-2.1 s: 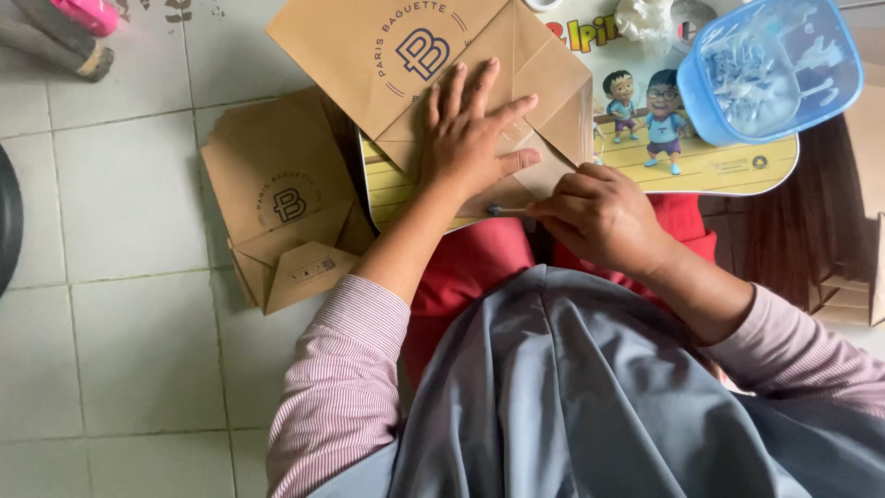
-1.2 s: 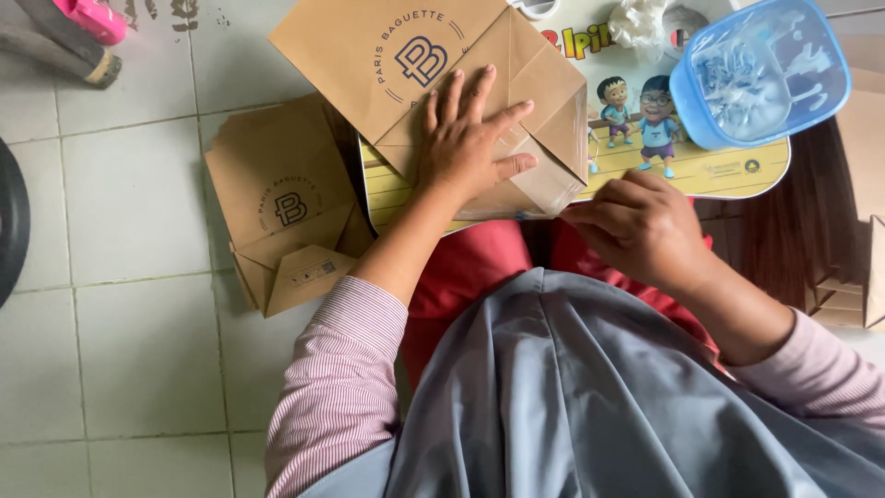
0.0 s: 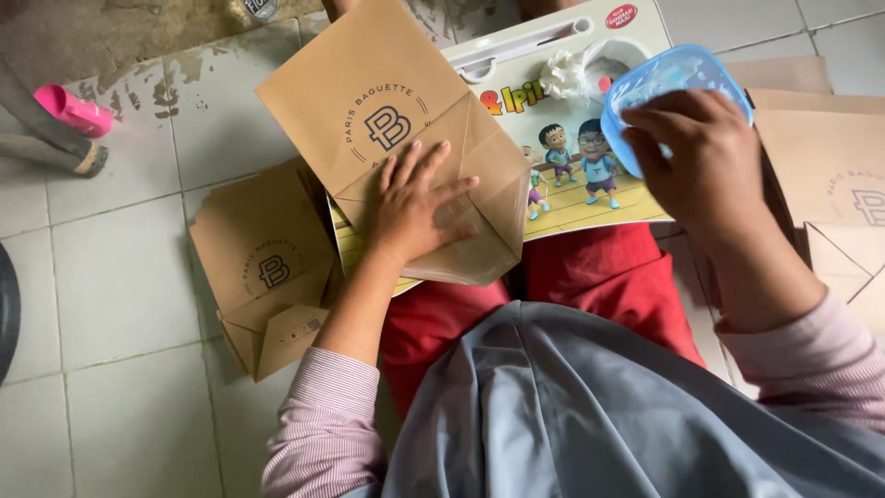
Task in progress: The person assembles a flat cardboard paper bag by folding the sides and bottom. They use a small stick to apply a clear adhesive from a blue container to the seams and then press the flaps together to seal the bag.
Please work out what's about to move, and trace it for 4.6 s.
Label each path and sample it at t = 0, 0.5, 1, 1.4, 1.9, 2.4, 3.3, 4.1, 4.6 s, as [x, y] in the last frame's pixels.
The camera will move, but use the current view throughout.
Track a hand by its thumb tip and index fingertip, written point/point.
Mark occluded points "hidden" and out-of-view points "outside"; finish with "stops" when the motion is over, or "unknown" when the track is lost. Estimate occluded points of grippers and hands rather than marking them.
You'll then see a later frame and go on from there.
brown Paris Baguette paper bag: [397, 136] [384, 131] [380, 129] [384, 131] [414, 143] [414, 142] [404, 118] stops
crumpled white tissue: [566, 76] [563, 148] [559, 224] [547, 173] [568, 168] [590, 162] stops
left hand: [478, 230]/[477, 178] [477, 214]/[468, 166] [480, 220]/[471, 166] [477, 223]/[470, 169] [462, 218]/[460, 179] [421, 302]/[390, 204] [456, 237]/[422, 190] [446, 228]/[412, 185] [447, 231]/[414, 186]
right hand: [626, 122]/[622, 115] [550, 89]/[542, 85] [574, 225]/[559, 226] [555, 175]/[550, 175] [582, 171]/[557, 148] [539, 245]/[486, 181] [475, 200]/[466, 178] [477, 203]/[461, 163] [547, 241]/[525, 193]

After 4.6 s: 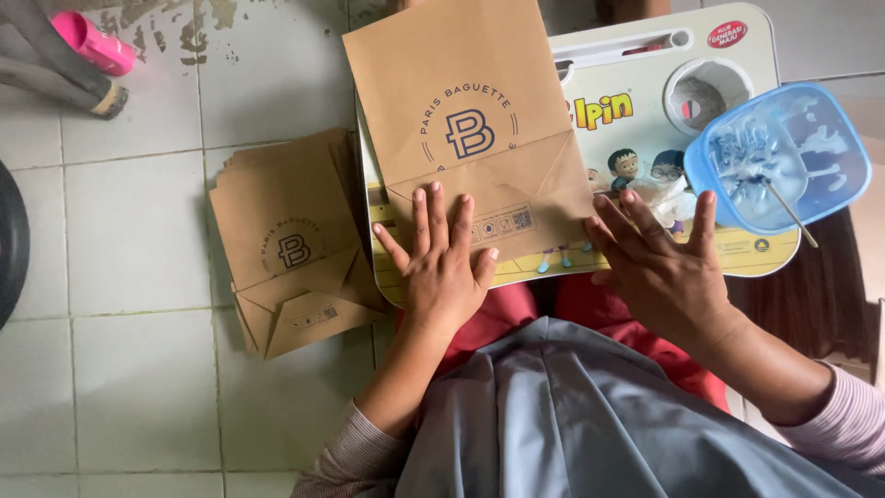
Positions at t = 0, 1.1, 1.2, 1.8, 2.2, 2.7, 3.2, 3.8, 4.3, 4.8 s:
brown Paris Baguette paper bag: [470, 127] [471, 122] [472, 123] [471, 135] [434, 217] outside outside outside outside outside
left hand: [495, 250]/[467, 197] [475, 256]/[455, 207] [446, 258]/[419, 214] [438, 258]/[386, 224] [424, 370]/[361, 272] [770, 392]/[798, 308] [830, 395]/outside [781, 413]/[846, 362] [770, 410]/[860, 370] [696, 390]/[727, 353]
right hand: [600, 276]/[588, 223] [544, 305]/[554, 233] [549, 304]/[557, 235] [522, 270]/[543, 211] [562, 296]/[571, 233] outside outside outside outside outside

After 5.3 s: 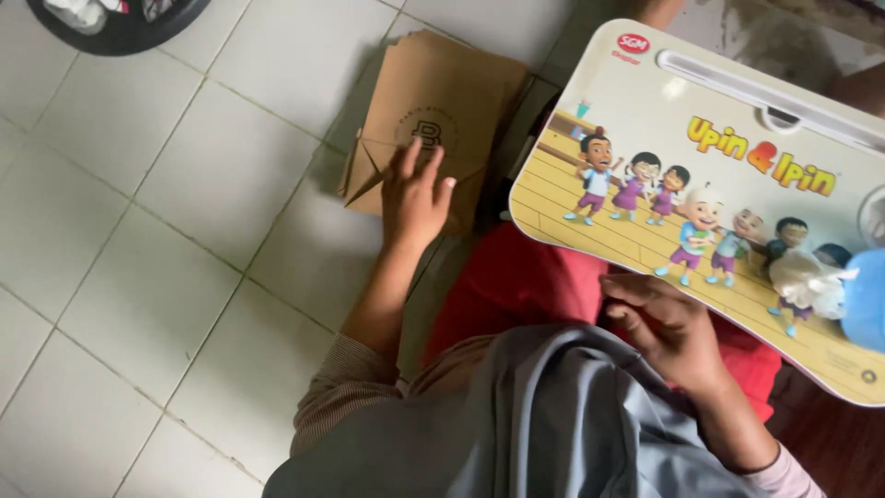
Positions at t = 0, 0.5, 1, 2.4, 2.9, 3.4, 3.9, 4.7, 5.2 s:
brown Paris Baguette paper bag: [431, 133] [431, 130] [420, 157] [776, 97] [780, 118] [766, 120] [756, 122] [785, 115] [771, 119]
left hand: [449, 181]/[438, 154] [406, 196]/[384, 193] [371, 197]/[359, 198] [665, 179]/[666, 161] [720, 219]/[721, 126] [730, 201]/[724, 107] [700, 170]/[708, 117] [674, 144]/[676, 152] [680, 150]/[677, 154]
right hand: [612, 313]/[605, 291] [471, 244]/[483, 204] [470, 222]/[491, 187] [811, 257]/[836, 209] [758, 265]/[760, 271] [749, 247]/[759, 248] [729, 239]/[747, 216] [769, 249]/[782, 230] outside

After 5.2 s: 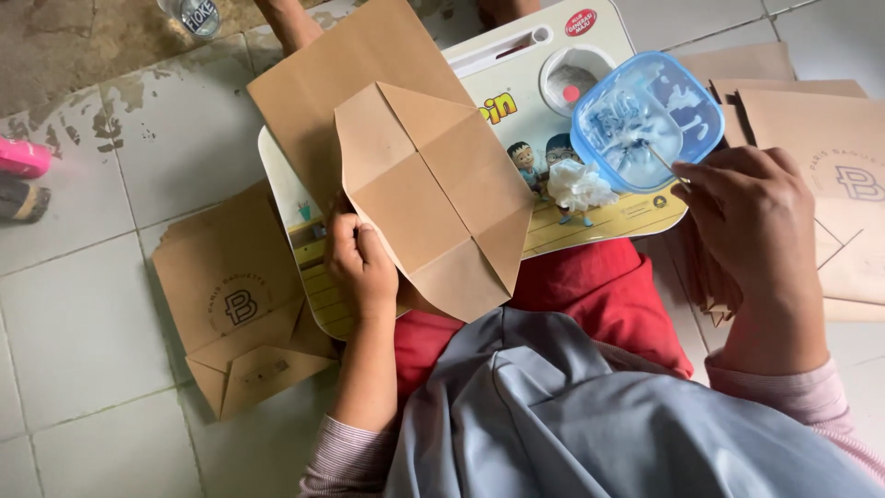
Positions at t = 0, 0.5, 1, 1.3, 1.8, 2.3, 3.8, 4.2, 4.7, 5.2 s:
brown Paris Baguette paper bag: [398, 159] [397, 161] [393, 166] [394, 173] [384, 174] [380, 178] [392, 173] [391, 177] [399, 177] [401, 174]
small glue stick: [669, 166] [661, 127] [685, 124] [502, 203] [390, 235] [371, 203] [660, 132] [643, 145] [656, 142] [647, 148]
left hand: [362, 231]/[366, 234] [363, 234]/[367, 236] [359, 234]/[364, 240] [355, 224]/[358, 231] [349, 222]/[355, 231] [349, 226]/[355, 231] [405, 219]/[389, 188] [405, 220]/[388, 191] [419, 226]/[398, 197] [454, 249]/[397, 194]
right hand: [674, 181]/[679, 163] [677, 125]/[662, 128] [725, 132]/[711, 123] [544, 199]/[523, 196] [402, 236]/[398, 235] [383, 199]/[378, 200] [686, 131]/[671, 134] [673, 148]/[650, 146] [712, 136]/[691, 135] [686, 152]/[669, 144]

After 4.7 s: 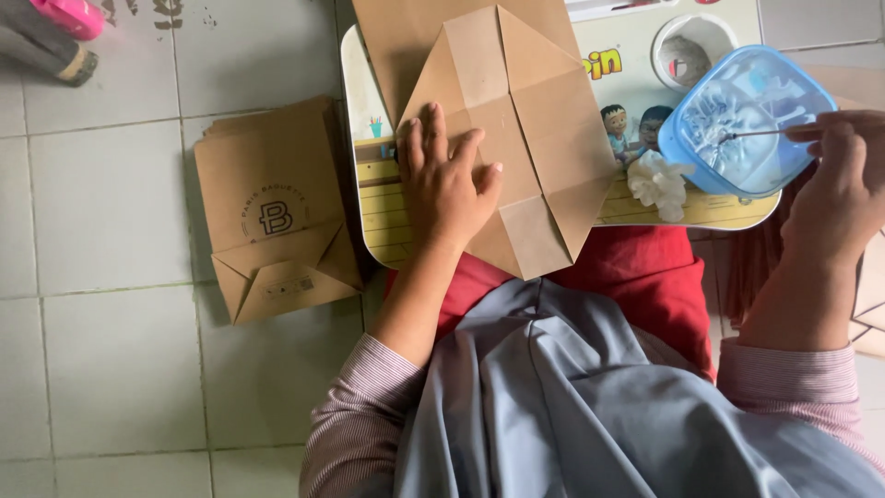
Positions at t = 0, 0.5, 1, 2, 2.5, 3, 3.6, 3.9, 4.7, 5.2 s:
small glue stick: [769, 133] [757, 138] [594, 164] [522, 161] [530, 192] [510, 118] [523, 96] [536, 132] [526, 121] [554, 157]
left hand: [493, 169]/[479, 133] [520, 203]/[479, 129] [510, 208]/[476, 130] [512, 207]/[475, 131] [510, 205]/[475, 128] [508, 208]/[474, 129] stops
right hand: [839, 136]/[814, 131] [803, 148]/[786, 136] [644, 160]/[622, 158] [536, 168]/[534, 171] [552, 203]/[542, 196] [529, 125]/[514, 119] [550, 85]/[536, 89] [566, 124]/[547, 125] [559, 111]/[540, 111] [575, 124]/[563, 130]

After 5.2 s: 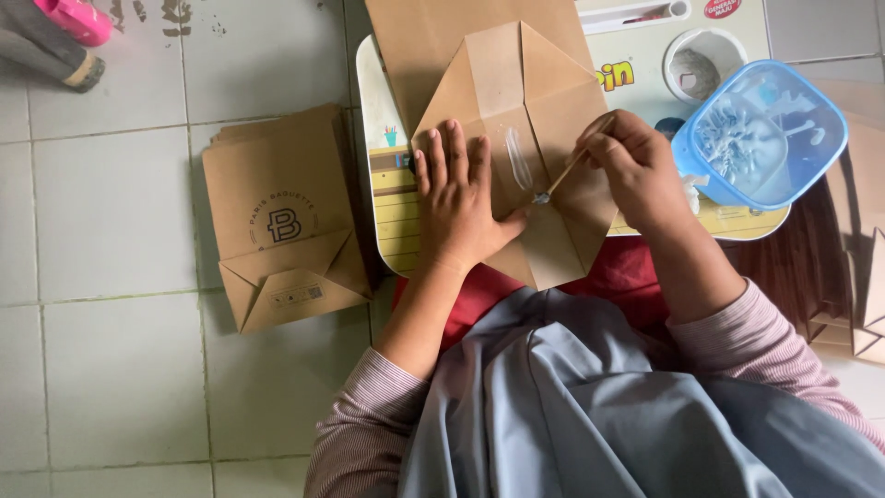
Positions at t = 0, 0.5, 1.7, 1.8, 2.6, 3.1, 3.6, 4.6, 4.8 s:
small glue stick: [570, 169] [579, 146] [569, 141] [567, 142] [570, 178] hidden hidden [807, 137] [797, 144]
left hand: [518, 221]/[484, 140] [523, 217]/[491, 144] [482, 123]/[569, 71] [485, 121]/[571, 68] [479, 126]/[570, 64] [486, 118]/[570, 65] [479, 121]/[571, 63] [538, 118]/[493, 116] [534, 120]/[487, 118]
right hand: [592, 137]/[579, 142] [614, 126]/[602, 123] [587, 144]/[577, 143] [577, 140]/[578, 141] [590, 180]/[573, 175] [575, 133]/[559, 143] [587, 155]/[557, 174] [875, 141]/[865, 138] [845, 144]/[835, 148]

